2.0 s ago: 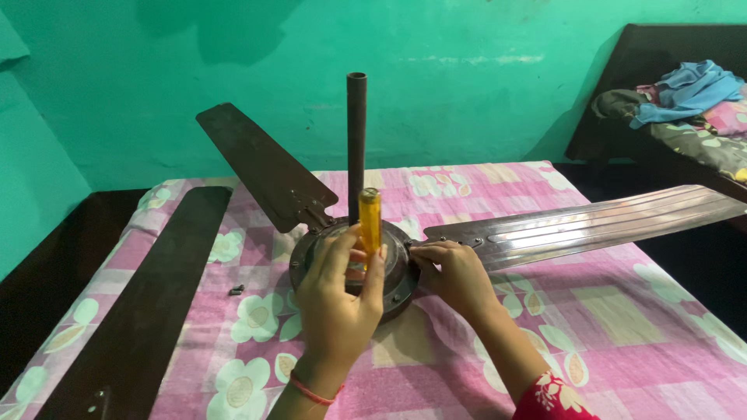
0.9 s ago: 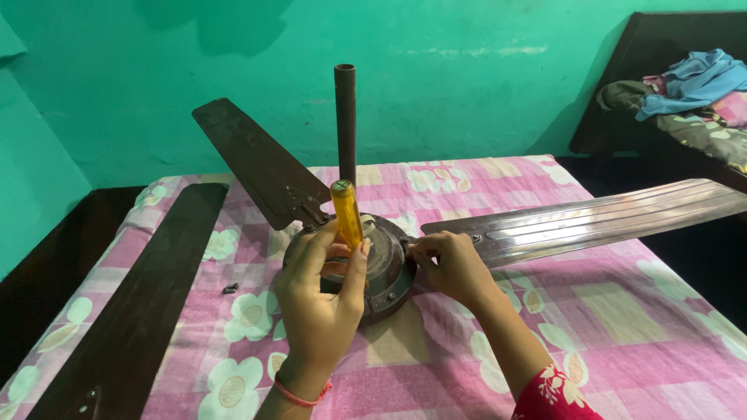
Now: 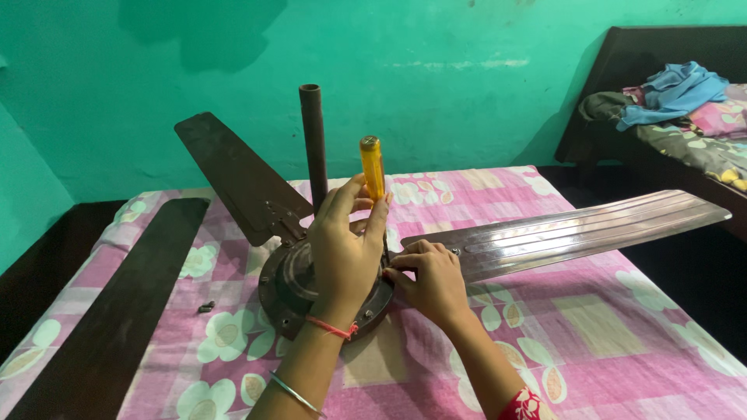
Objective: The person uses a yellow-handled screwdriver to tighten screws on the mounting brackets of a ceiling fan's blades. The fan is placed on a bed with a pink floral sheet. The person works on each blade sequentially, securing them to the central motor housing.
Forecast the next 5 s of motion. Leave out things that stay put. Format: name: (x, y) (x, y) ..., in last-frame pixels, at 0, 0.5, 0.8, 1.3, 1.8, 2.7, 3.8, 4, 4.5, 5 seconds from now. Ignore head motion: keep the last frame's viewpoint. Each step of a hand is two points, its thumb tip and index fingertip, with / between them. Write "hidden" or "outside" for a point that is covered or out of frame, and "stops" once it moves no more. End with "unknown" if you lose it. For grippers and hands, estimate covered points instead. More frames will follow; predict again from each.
yellow-handled screwdriver: (377, 194) (384, 193) (390, 194) (389, 187) (396, 184) (391, 187) (395, 184) (398, 182) (401, 183) (390, 182)
left hand: (389, 197)/(372, 175) (392, 196)/(381, 172) (397, 196)/(371, 145) (404, 176)/(393, 119) (405, 179)/(398, 120) (404, 180)/(394, 126) (406, 178)/(398, 124) (404, 175)/(404, 119) (412, 174)/(404, 121) (404, 175)/(391, 129)

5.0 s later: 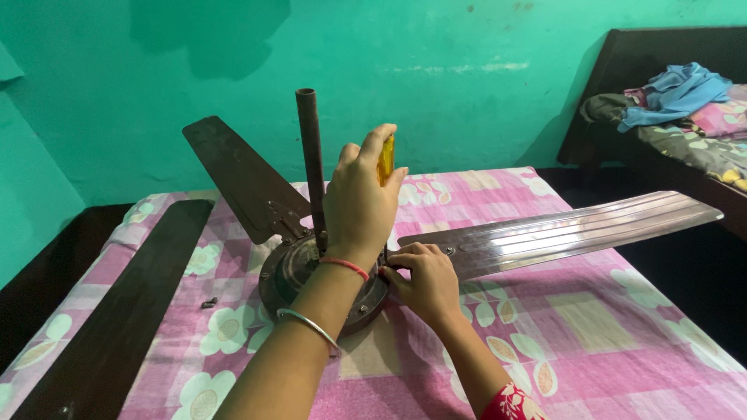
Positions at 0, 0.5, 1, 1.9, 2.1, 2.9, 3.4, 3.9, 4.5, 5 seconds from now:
left hand: (399, 174)/(386, 130) (404, 174)/(391, 132) (400, 172)/(394, 124) (400, 170)/(394, 124) (407, 164)/(403, 112) (408, 166)/(406, 123) (414, 174)/(409, 128) (402, 169)/(393, 117) (408, 173)/(405, 126) (407, 176)/(393, 128)
right hand: (384, 270)/(389, 261) (385, 271)/(389, 261) (385, 270)/(388, 261) (385, 270)/(388, 261) (385, 270)/(388, 261) (385, 270)/(387, 262) (504, 239)/(584, 259) (461, 252)/(464, 252) (441, 252)/(442, 252) (440, 252)/(447, 250)

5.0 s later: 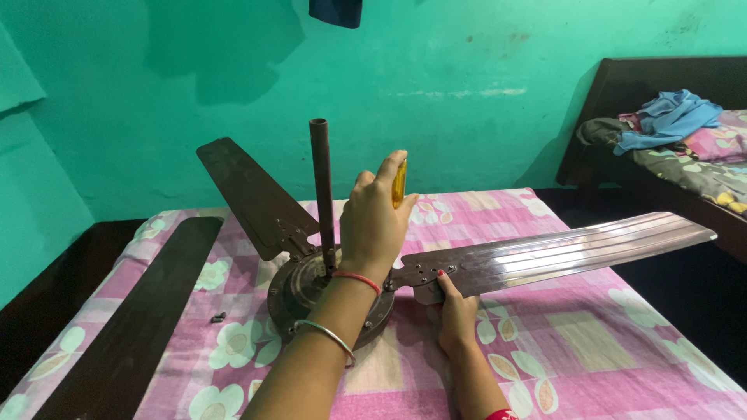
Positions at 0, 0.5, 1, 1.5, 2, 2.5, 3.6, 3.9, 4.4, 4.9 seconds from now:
yellow-handled screwdriver: (397, 204) (398, 200) (403, 199) (405, 191) (402, 196) (407, 200) (398, 211) (395, 208) (399, 197) (396, 204)
left hand: (411, 199)/(398, 154) (410, 197)/(401, 157) (413, 193)/(409, 150) (410, 193)/(402, 141) (412, 191)/(408, 145) (415, 197)/(415, 146) (420, 190)/(408, 148) (407, 193)/(403, 149) (411, 188)/(407, 147) (404, 192)/(402, 143)

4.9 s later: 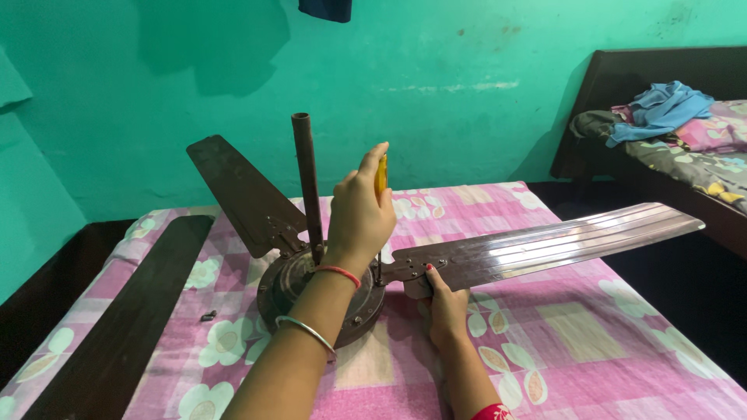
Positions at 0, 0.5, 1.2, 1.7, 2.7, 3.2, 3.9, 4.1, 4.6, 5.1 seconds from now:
left hand: (388, 186)/(384, 136) (389, 187)/(385, 140) (396, 188)/(392, 144) (397, 185)/(400, 140) (396, 191)/(385, 155) (384, 190)/(379, 148) (399, 197)/(387, 152) (398, 188)/(393, 138) (396, 194)/(397, 141) (387, 188)/(386, 143)

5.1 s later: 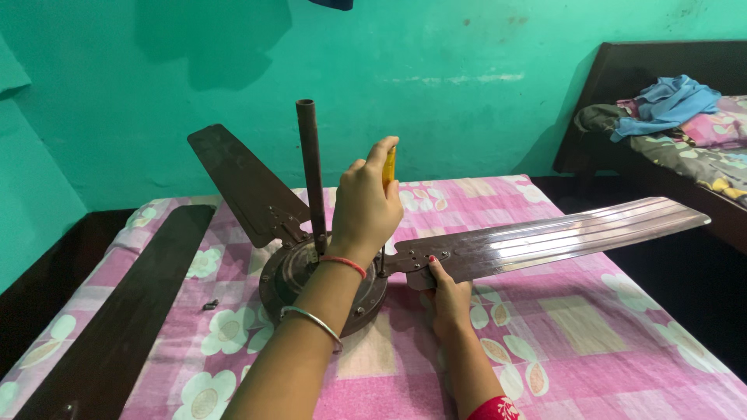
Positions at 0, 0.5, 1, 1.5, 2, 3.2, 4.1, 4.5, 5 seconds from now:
yellow-handled screwdriver: (388, 191) (386, 188) (396, 198) (410, 287) (364, 383) stops
left hand: (394, 180)/(394, 134) (396, 182)/(391, 136) (406, 195)/(402, 146) (378, 308)/(398, 270) (362, 345)/(354, 311) (360, 331)/(362, 306) (340, 345)/(334, 297) (352, 339)/(345, 289) (358, 340)/(342, 289)
right hand: (433, 259)/(435, 259) (434, 259)/(436, 268) (432, 260)/(433, 268) (431, 265)/(428, 268) (432, 261)/(426, 268) (397, 266)/(387, 278) (390, 268)/(383, 273) (393, 278)/(381, 278) (394, 273)/(382, 275)

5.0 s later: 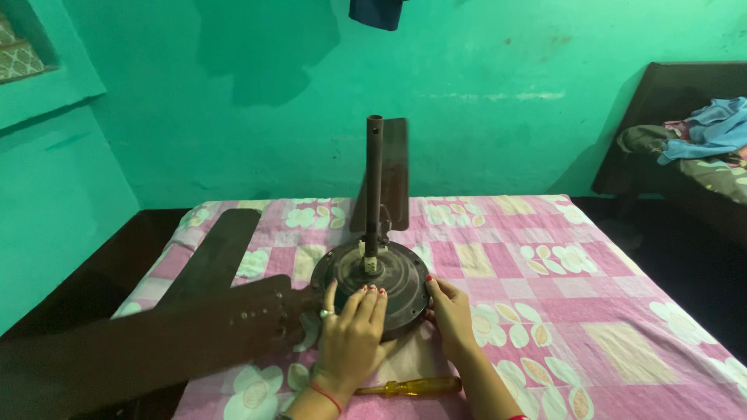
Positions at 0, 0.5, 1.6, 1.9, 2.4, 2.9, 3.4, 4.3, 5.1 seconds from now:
brown fan blade: (194, 296) (194, 296) (170, 314) (169, 306) (142, 291) (162, 192) (507, 301) (609, 302) (567, 302)
left hand: (396, 340)/(382, 290) (413, 296)/(398, 281) (175, 354)/(127, 346) (177, 357)/(127, 341) (123, 299)/(117, 318) (117, 210)/(98, 242) (392, 219)/(359, 230) (474, 317)/(480, 288) (461, 317)/(468, 287)
right hand: (430, 279)/(418, 279) (426, 287)/(418, 275) (228, 319)/(219, 309) (209, 342)/(206, 333) (215, 331)/(202, 294) (230, 279)/(156, 252) (408, 296)/(376, 265) (555, 308)/(523, 271) (523, 326)/(505, 277)

